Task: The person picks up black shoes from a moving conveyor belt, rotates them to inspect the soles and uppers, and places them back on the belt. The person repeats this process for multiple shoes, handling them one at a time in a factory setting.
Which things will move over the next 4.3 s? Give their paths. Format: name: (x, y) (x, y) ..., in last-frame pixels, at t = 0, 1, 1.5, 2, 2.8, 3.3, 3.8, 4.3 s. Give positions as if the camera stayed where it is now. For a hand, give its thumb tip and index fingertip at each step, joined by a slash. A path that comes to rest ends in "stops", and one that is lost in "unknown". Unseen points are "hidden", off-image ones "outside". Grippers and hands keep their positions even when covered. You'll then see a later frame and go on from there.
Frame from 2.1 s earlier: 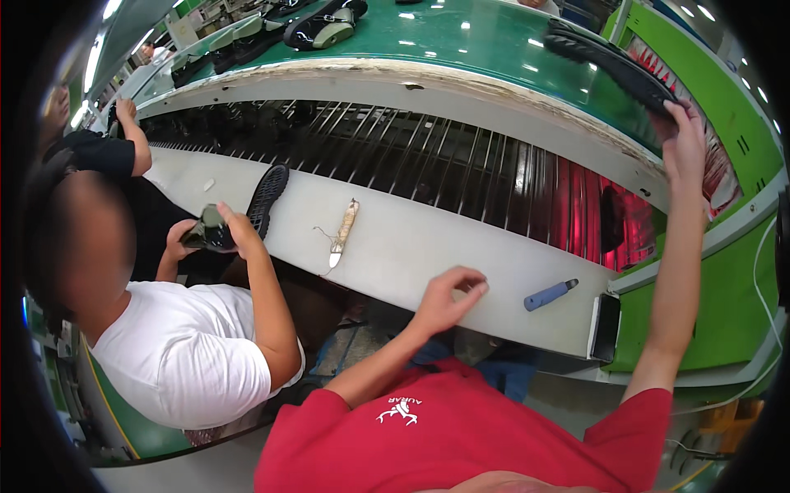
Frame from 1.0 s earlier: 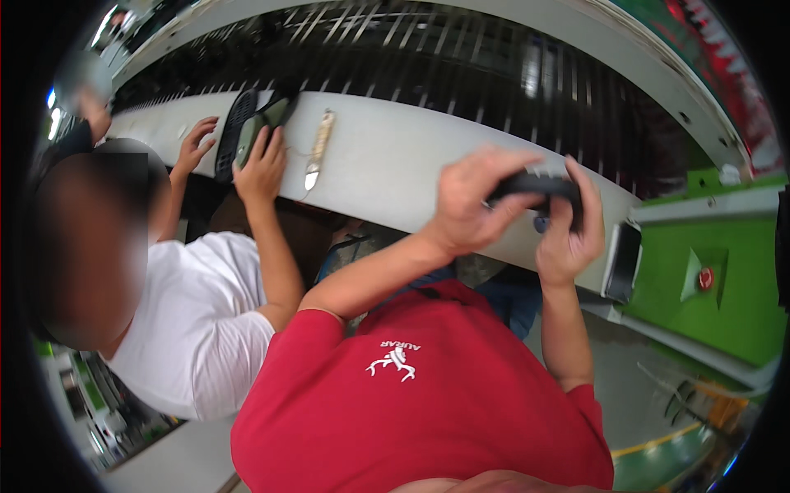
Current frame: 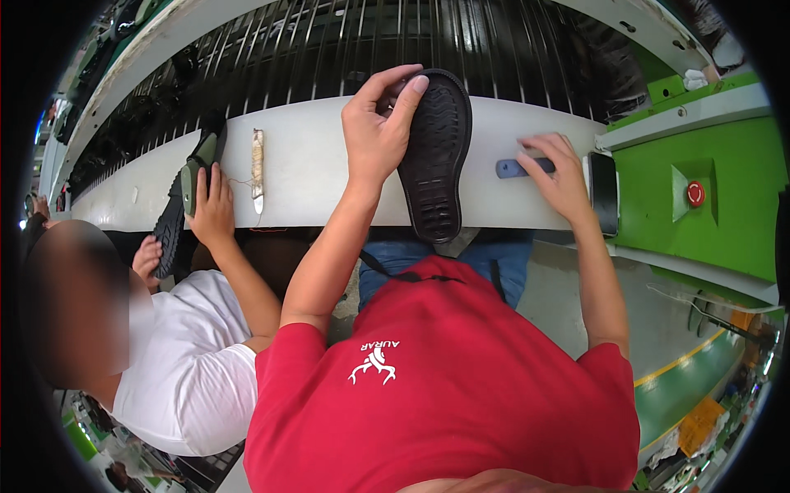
black rubber sole: (433, 154) (422, 159) (424, 155) (432, 135) (430, 110) (436, 113) (433, 116) (433, 127)
glossy black shoe upper on green last: hidden (572, 48) (578, 98) (500, 146) (456, 183) (458, 186) stops
left hand: (424, 80)/(418, 69) (405, 90)/(401, 86) (403, 87)/(404, 82) (412, 64)/(420, 46) (474, 148)/(440, 69) (477, 151)/(443, 75) (470, 151)/(435, 81) (473, 152)/(461, 87)
right hand: (523, 159)/(525, 138) (560, 67)/(588, 54) (612, 96)/(585, 82) (501, 189)/(528, 129) (457, 263)/(494, 167) (459, 265)/(495, 167) stops

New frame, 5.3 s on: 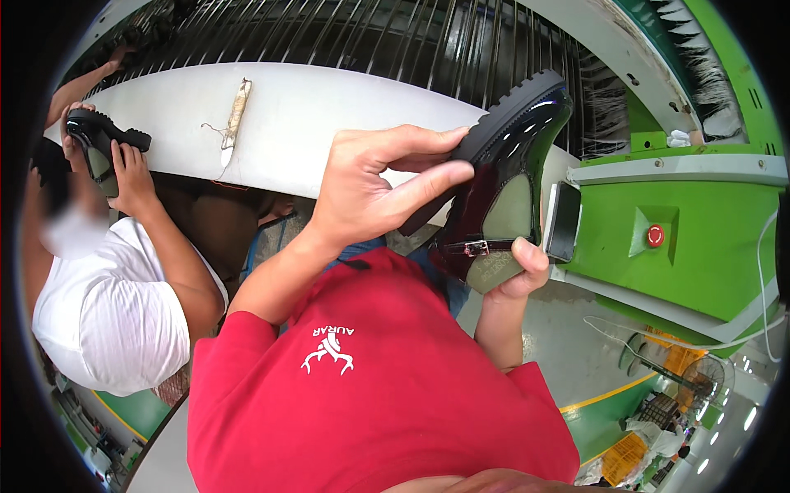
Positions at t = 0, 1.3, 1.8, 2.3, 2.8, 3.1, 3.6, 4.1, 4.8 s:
black rubber sole: (475, 145) (401, 156) (417, 161) (423, 93) (428, 90) (483, 189) (485, 142) (475, 142) (494, 154)
glossy black shoe upper on green last: (504, 191) (379, 228) (392, 222) (400, 150) (434, 154) (453, 175) (412, 125) (419, 131) (455, 152)
left hand: (453, 168)/(461, 135) (336, 147)/(344, 110) (380, 153)/(368, 103) (381, 72)/(331, 22) (393, 76)/(390, 45) (453, 223)/(459, 93) (429, 155)/(425, 76) (415, 168)/(412, 85) (457, 199)/(453, 118)
right hand: (523, 242)/(513, 171) (411, 184)/(414, 162) (425, 147)/(432, 157) (402, 233)/(456, 185) (459, 231)/(505, 180) (453, 187)/(478, 127) (548, 116)/(470, 68) (518, 98)/(457, 80) (529, 132)/(475, 109)

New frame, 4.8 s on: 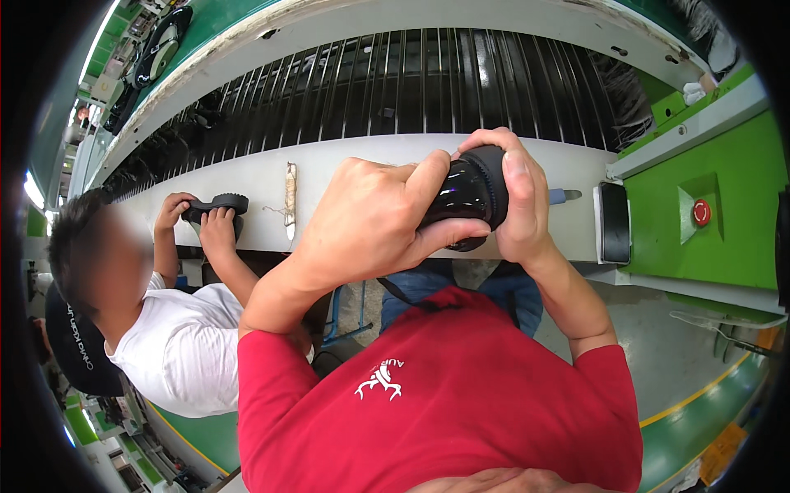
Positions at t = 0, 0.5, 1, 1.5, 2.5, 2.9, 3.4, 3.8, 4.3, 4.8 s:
black rubber sole: (492, 187) (391, 249) (405, 240) (400, 244) (443, 244) (424, 192) (419, 214) (418, 219) (407, 228) (405, 230)
glossy black shoe upper on green last: (457, 197) (370, 214) (389, 215) (383, 224) (420, 219) (424, 206) (428, 189) (427, 195) (414, 203) (417, 204)
left hand: (470, 238)/(445, 167) (291, 198)/(340, 180) (407, 263)/(372, 202) (409, 265)/(383, 207) (424, 237)/(435, 191) (414, 239)/(395, 165) (400, 220)/(369, 178) (399, 226)/(367, 179) (381, 235)/(364, 195) (383, 229)/(338, 181)
right hand: (515, 158)/(468, 150) (412, 273)/(405, 177) (453, 231)/(437, 208) (445, 237)/(438, 225) (454, 251)/(461, 205) (445, 287)/(487, 152) (453, 231)/(471, 154) (449, 241)/(471, 161) (443, 251)/(475, 166) (465, 195)/(462, 184)

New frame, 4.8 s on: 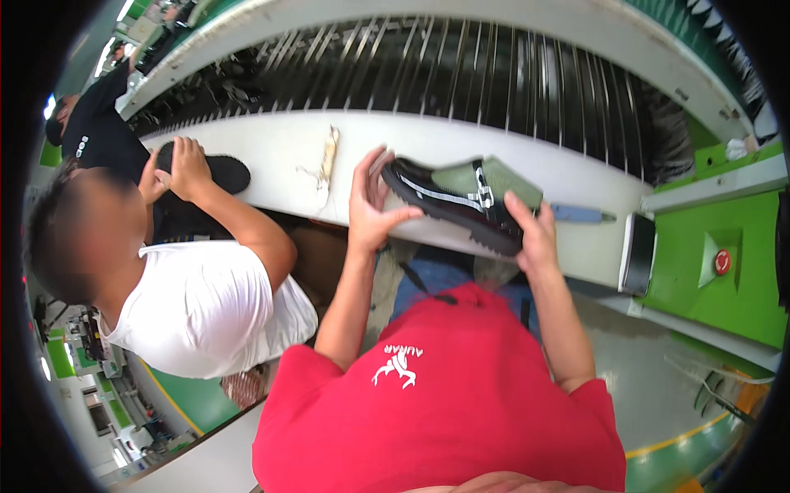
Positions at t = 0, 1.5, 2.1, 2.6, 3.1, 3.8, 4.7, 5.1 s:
black rubber sole: (444, 217) outside stops
glossy black shoe upper on green last: (463, 194) outside stops
glossy black shoe upper on green last: hidden hidden hidden hidden hidden (590, 106) (564, 76) (526, 74)
right hand: (510, 195)/(507, 184) (516, 230)/(517, 206) (522, 216)/(522, 204) unknown

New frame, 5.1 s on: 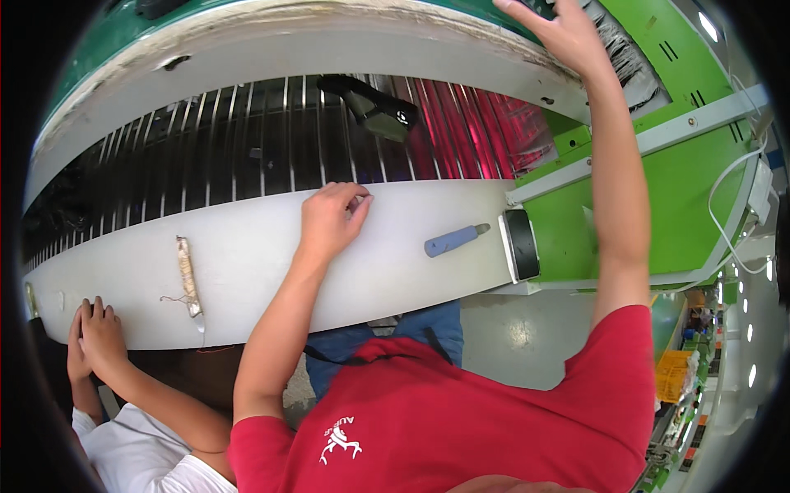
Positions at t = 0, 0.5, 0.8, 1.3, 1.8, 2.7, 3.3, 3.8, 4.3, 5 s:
black rubber sole: hidden hidden hidden hidden hidden (394, 233) (403, 236) (403, 232) (372, 200) (392, 310)
glossy black shoe upper on green last: hidden hidden hidden hidden hidden hidden hidden hidden (461, 112) (409, 223)
left hand: (366, 199)/(363, 197) (367, 201)/(364, 197) (388, 207)/(386, 203) (437, 238)/(433, 235) (434, 239)/(431, 233) (401, 152)/(420, 169) (417, 198)/(418, 184) (420, 198)/(416, 181) (377, 164)/(357, 153) (379, 290)/(363, 283)
right hand: (510, 8)/outside outside outside (619, 74)/(628, 83) (615, 75)/(618, 82) (434, 167)/(425, 145) (535, 123)/(547, 116) (532, 121)/(544, 113) (470, 128)/(476, 111) (414, 302)/(400, 285)

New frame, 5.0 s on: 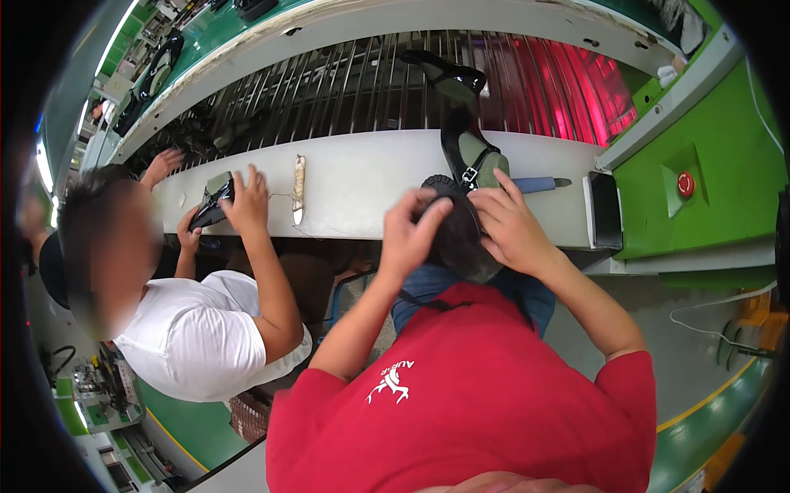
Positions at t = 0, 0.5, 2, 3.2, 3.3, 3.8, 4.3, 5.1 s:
black rubber sole: (457, 232) (441, 182) (438, 170) (409, 169) (423, 156) (421, 123) (426, 135) (424, 138)
glossy black shoe upper on green last: (474, 154) (474, 154) (474, 154) (508, 151) (521, 142) (467, 191) (452, 178) (447, 177)
left hand: (445, 206)/(436, 202) (426, 127)/(413, 117) (430, 111)/(423, 96) (376, 108)/(384, 106) (391, 99)/(401, 94) (440, 140)/(416, 98) (459, 157)/(424, 102) (453, 157)/(421, 108)
right hand: (481, 233)/(468, 209) (439, 145)/(454, 106) (447, 121)/(460, 96) (527, 179)/(532, 148) (533, 190)/(550, 141) (487, 266)/(505, 184) (483, 270)/(495, 187) (481, 269)/(490, 186)

